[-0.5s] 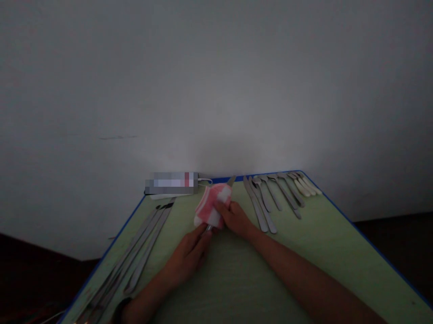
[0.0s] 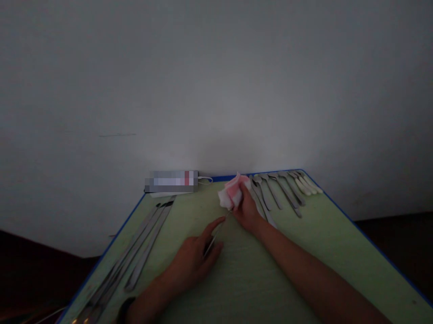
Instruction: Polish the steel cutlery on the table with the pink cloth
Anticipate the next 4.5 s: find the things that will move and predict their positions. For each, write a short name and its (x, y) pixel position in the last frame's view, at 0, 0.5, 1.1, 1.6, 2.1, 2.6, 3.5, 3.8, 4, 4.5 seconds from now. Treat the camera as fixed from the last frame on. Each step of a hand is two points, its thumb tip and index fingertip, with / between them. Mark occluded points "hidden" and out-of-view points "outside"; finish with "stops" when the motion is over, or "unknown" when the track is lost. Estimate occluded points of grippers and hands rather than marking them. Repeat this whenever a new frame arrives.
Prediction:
pink and white striped cloth: (233, 191) (224, 197) (239, 191) (228, 195) (234, 191) (225, 196) (220, 192) (220, 195) stops
steel table knife: (224, 221) (222, 221) (234, 221) (226, 221) (230, 217) (218, 216) (222, 216) (223, 219) stops
left hand: (221, 244)/(224, 221) (220, 249)/(227, 236) (220, 264)/(231, 255) (215, 254)/(228, 243) (220, 250)/(228, 243) (212, 230)/(219, 226) (218, 240)/(224, 242) (220, 245)/(226, 245) (219, 243)/(225, 225) (218, 241)/(217, 211)
right hand: (241, 184)/(231, 188) (225, 196)/(225, 206) (250, 182)/(240, 184) (234, 192)/(230, 197) (247, 182)/(235, 183) (235, 195)/(230, 191) (232, 189)/(227, 191) (228, 192)/(225, 190) (225, 196)/(222, 194) (226, 195)/(223, 197)

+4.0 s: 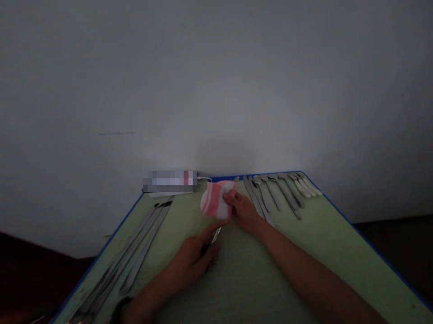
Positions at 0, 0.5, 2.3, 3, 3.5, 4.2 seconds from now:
left hand: (218, 244)/(225, 226) (217, 242)/(216, 211) (219, 260)/(232, 260) (218, 247)/(220, 214) (217, 246)/(220, 214) (215, 245)/(214, 209)

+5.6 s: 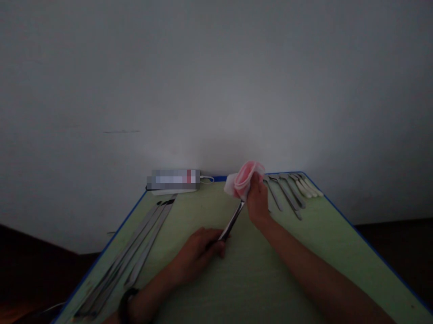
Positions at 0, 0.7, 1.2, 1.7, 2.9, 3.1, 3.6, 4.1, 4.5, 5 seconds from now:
pink and white striped cloth: (244, 179) (245, 184) (245, 187) (219, 200) (212, 201) (212, 201) (212, 204) stops
steel table knife: (239, 210) (240, 208) (238, 214) (224, 208) (226, 200) stops
left hand: (225, 243)/(223, 256) (221, 241)/(217, 246) (223, 243)/(216, 250) (214, 222)/(211, 239) (216, 223)/(214, 241) (217, 224)/(213, 244) (215, 225)/(214, 246) stops

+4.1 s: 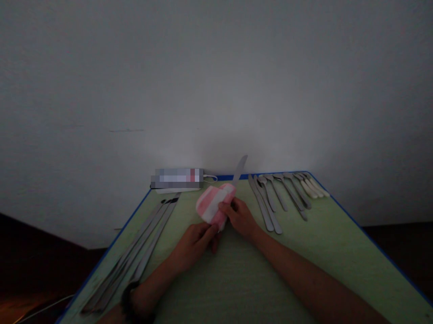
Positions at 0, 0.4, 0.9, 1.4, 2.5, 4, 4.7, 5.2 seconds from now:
pink and white striped cloth: (214, 203) (214, 204) (215, 204) (214, 205) (223, 198) (221, 201) stops
steel table knife: (229, 198) (229, 200) (228, 200) (228, 200) (231, 213) stops
left hand: (219, 225)/(217, 245) (220, 225)/(218, 245) (220, 226)/(217, 248) (220, 226)/(219, 247) (225, 244)/(214, 256) (221, 246)/(230, 219) stops
right hand: (221, 206)/(220, 207) (221, 205)/(221, 208) (221, 205)/(222, 209) (221, 203)/(222, 209) (233, 192)/(227, 196) (229, 195)/(226, 198) stops

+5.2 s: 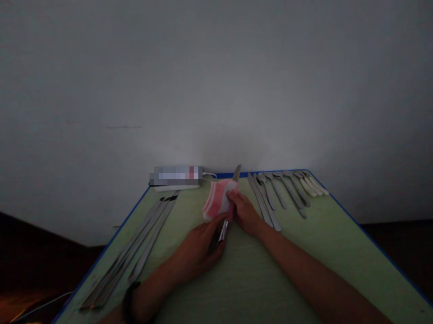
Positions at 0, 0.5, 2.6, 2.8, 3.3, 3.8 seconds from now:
pink and white striped cloth: (219, 199) (219, 199) (259, 168) (249, 177) (228, 198) (252, 169)
steel table knife: (228, 209) (228, 209) (244, 203) (239, 210) (235, 206) (245, 202)
left hand: (221, 243)/(229, 217) (218, 245)/(229, 217) (222, 240)/(226, 230) (223, 239)/(230, 231) (224, 238)/(231, 227) (226, 241)/(231, 223)
right hand: (228, 193)/(223, 197) (228, 193)/(224, 198) (273, 158)/(254, 162) (265, 167)/(249, 177) (245, 186)/(236, 199) (270, 159)/(261, 175)

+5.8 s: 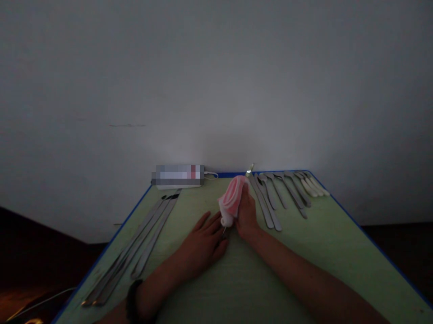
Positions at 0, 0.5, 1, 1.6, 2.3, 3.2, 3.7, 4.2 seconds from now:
pink and white striped cloth: (233, 198) (243, 175) (242, 170) (225, 196) (235, 179) (258, 165) (230, 198) (263, 171)
steel table knife: (236, 203) (238, 205) (241, 200) (234, 200) (237, 198) (246, 197) (238, 196) (247, 201)
left hand: (226, 242)/(233, 229) (227, 240)/(235, 225) (227, 240)/(233, 226) (227, 239)/(233, 226) (225, 238)/(232, 223) (225, 236)/(232, 218) (225, 237)/(230, 229) (225, 239)/(233, 220)
right hand: (245, 185)/(233, 195) (258, 163)/(245, 171) (257, 163)/(249, 178) (238, 190)/(233, 204) (248, 173)/(241, 186) (273, 160)/(261, 174) (241, 187)/(231, 197) (280, 162)/(263, 161)

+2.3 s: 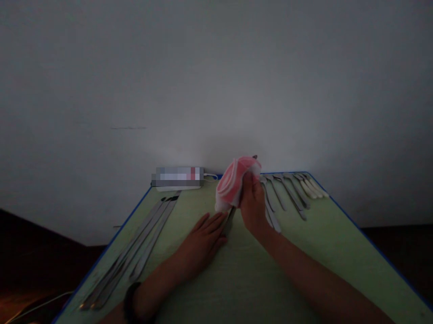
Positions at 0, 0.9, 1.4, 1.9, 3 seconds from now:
pink and white striped cloth: (235, 182) (257, 167) (229, 201) (262, 174) (259, 167)
steel table knife: (237, 201) (245, 199) (238, 199) (246, 204) (248, 199)
right hand: (248, 176)/(240, 189) (272, 163)/(260, 177) (241, 190)/(230, 199) (279, 165)/(263, 164) (276, 156)/(267, 174)

